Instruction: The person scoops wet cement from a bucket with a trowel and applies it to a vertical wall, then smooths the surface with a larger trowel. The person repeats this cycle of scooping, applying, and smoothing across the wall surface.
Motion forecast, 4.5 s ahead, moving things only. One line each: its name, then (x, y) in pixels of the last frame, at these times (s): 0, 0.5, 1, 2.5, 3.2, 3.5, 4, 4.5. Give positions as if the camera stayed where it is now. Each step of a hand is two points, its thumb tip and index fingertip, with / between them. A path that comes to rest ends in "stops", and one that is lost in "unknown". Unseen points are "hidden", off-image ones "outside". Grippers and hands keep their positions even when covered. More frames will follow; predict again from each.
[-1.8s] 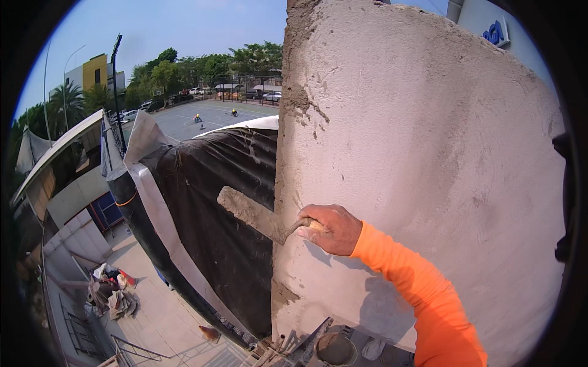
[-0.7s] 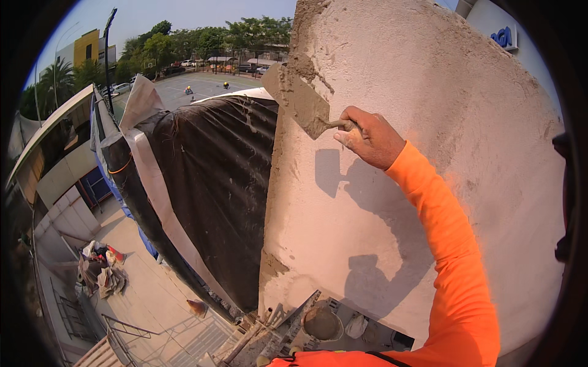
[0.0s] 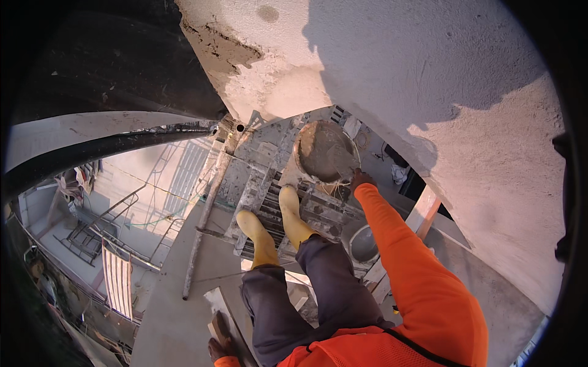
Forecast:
metal trowel with wooden handle: (342, 167) (324, 160) (380, 165) hidden hidden hidden hidden (341, 171)
large wooden plastering float: (230, 326) (218, 331) (197, 310) (68, 281) (188, 298) (199, 305) (194, 298) (217, 335)
left hand: (228, 340)/(211, 340) (219, 345)/(201, 343) (204, 328)/(184, 328) (91, 311)/(81, 307) (208, 312)/(187, 315) (214, 311)/(198, 315) (205, 314)/(187, 314) (217, 347)/(201, 346)
right hand: (353, 181)/(357, 172) (327, 178)/(334, 172) (397, 207)/(409, 188) unknown

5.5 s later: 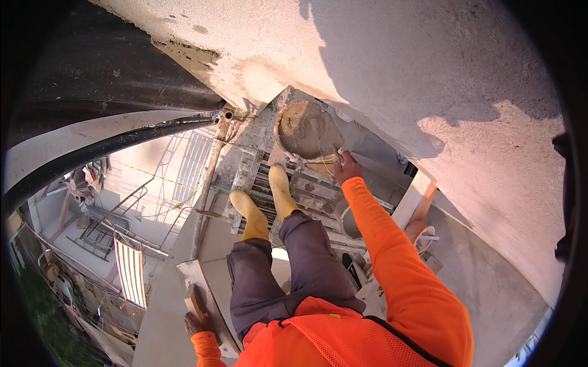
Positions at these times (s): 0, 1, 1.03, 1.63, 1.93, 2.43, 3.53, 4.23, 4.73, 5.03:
large wooden plastering float: (204, 301) (184, 258) (182, 260) (174, 275) (169, 285) hidden hidden hidden hidden hidden
left hand: (206, 315)/(190, 314) (202, 279)/(189, 284) (203, 280)/(189, 284) (204, 309)/(191, 305) (207, 315)/(195, 309) (209, 318)/(200, 311) unknown

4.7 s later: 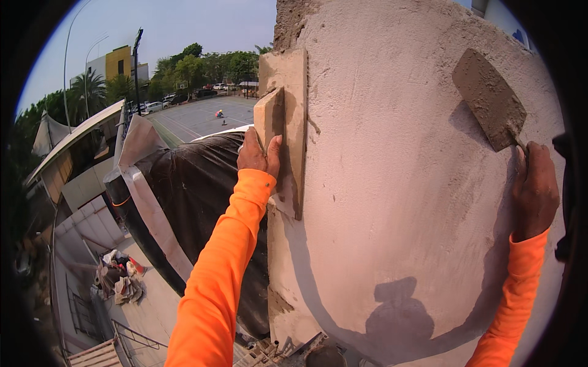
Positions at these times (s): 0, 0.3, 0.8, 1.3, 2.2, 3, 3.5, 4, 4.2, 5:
metal trowel with wooden handle: (491, 101) (488, 102) (487, 102) (486, 101) (486, 102) (492, 101) (499, 99) (500, 103) (497, 102) outside
large wooden plastering float: (281, 128) (279, 143) (290, 80) (294, 96) (319, 71) (297, 155) (293, 64) (289, 204) (294, 220) outside
left hand: (279, 146)/(258, 139) (281, 151)/(258, 144) (281, 59)/(255, 67) (288, 87)/(263, 89) (317, 71)/(290, 68) (295, 165)/(272, 154) (286, 19)/(258, 19) (286, 223)/(268, 212) (291, 244)/(276, 236) outside
right hand: (524, 151)/(531, 145) (523, 152)/(530, 145) (523, 153)/(530, 148) (522, 152)/(530, 147) (521, 151)/(529, 148) (523, 151)/(530, 148) (526, 157)/(531, 144) (525, 151)/(533, 147) (526, 153)/(531, 147) outside

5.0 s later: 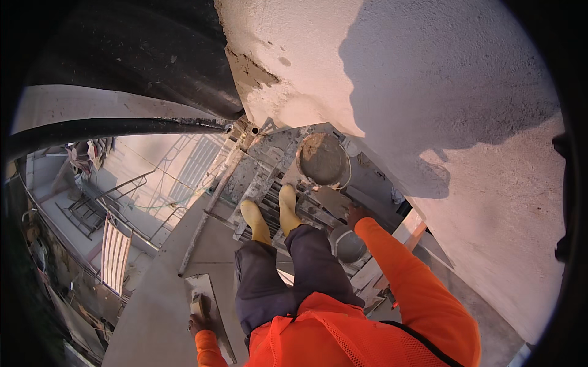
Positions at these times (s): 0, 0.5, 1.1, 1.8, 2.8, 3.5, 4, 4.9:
metal trowel with wooden handle: (334, 202) (321, 168) (335, 181) hidden hidden hidden hidden hidden
large wooden plastering float: (208, 314) (211, 319) (205, 296) hidden hidden hidden (149, 246) hidden
left hand: (208, 315)/(193, 317) (211, 326)/(199, 324) (205, 306)/(193, 301) (191, 241)/(173, 232) (186, 236)/(171, 231) (185, 236)/(174, 232) (162, 248)/(156, 242) unknown
right hand: (348, 216)/(350, 204) (326, 183)/(331, 175) (343, 201)/(348, 194) unknown

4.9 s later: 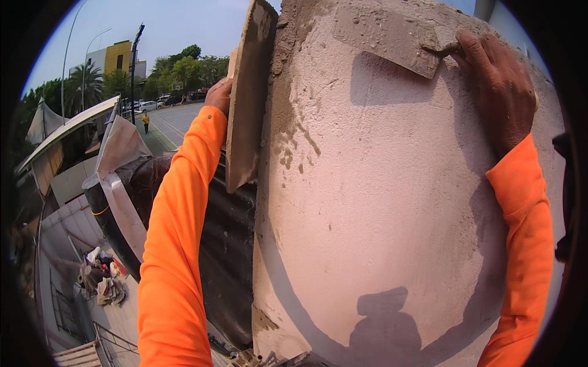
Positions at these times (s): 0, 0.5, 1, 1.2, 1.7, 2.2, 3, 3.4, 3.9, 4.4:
metal trowel with wooden handle: (390, 40) (393, 42) (403, 44) (396, 42) (390, 38) stops
large wooden plastering float: (248, 92) (251, 81) (251, 169) (245, 162) (248, 84) (271, 201) (291, 186) (288, 126) (287, 112) (296, 112)
left hand: (232, 76)/(240, 75) (251, 51)/(261, 51) (254, 149)/(261, 146) (235, 150)/(237, 151) (236, 68)/(213, 73) (254, 194)/(240, 202) (287, 186)/(265, 187) (274, 108)/(250, 114) (267, 84)/(242, 92) (289, 97)/(261, 97)

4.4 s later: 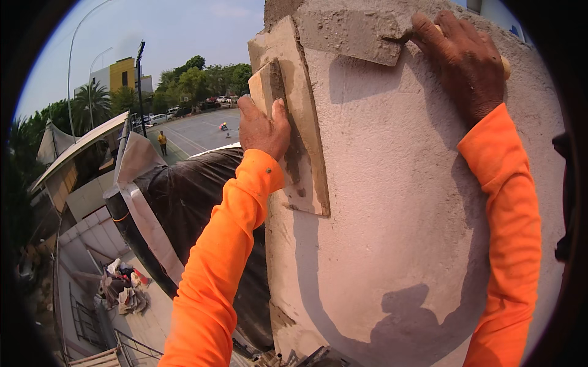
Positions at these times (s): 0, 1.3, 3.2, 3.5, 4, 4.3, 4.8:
metal trowel with wooden handle: (354, 37) (383, 27) hidden hidden hidden (289, 364) outside
large wooden plastering float: (288, 115) (300, 241) (260, 208) (234, 279) outside outside outside
left hand: (280, 103)/(256, 105) (293, 259)/(274, 241) (256, 192)/(264, 189) (225, 270)/(228, 272) outside outside outside
right hand: (430, 37)/(419, 17) (457, 42)/(445, 18) unknown

